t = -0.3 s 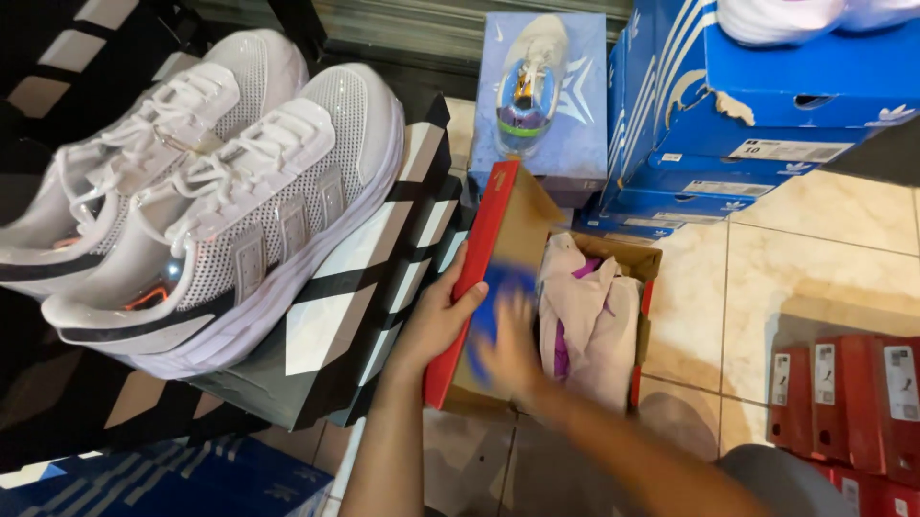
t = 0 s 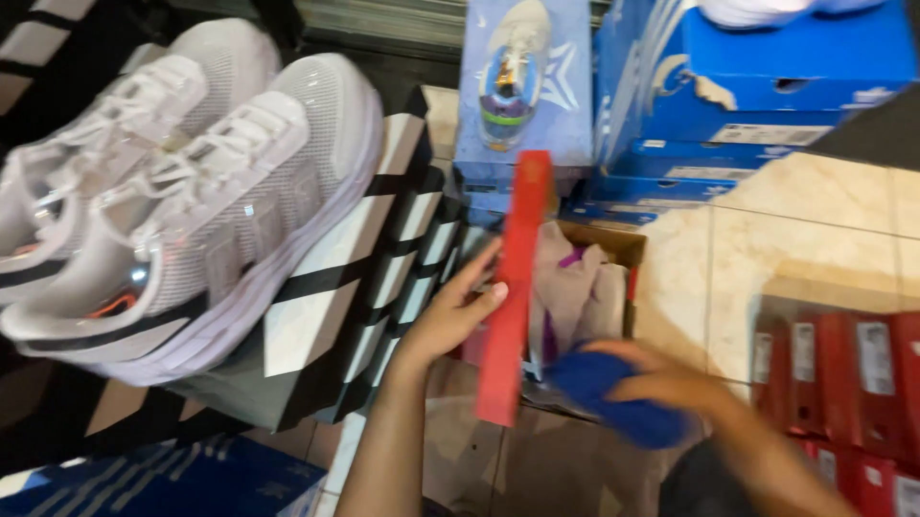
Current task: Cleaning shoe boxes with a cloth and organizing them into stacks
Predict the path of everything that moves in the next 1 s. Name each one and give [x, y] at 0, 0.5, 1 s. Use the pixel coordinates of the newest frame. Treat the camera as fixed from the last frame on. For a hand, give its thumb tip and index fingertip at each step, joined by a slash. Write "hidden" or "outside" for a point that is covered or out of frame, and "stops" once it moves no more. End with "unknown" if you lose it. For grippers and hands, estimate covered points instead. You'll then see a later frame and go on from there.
red Puma shoe box: [561, 302] [567, 319] [549, 334]
blue cloth: [615, 396] [669, 331] [648, 341]
left hand: [503, 293]/[497, 242] [537, 342]/[507, 298] [510, 322]/[488, 280]
right hand: [621, 395]/[588, 350] [656, 321]/[662, 277] [629, 322]/[646, 314]

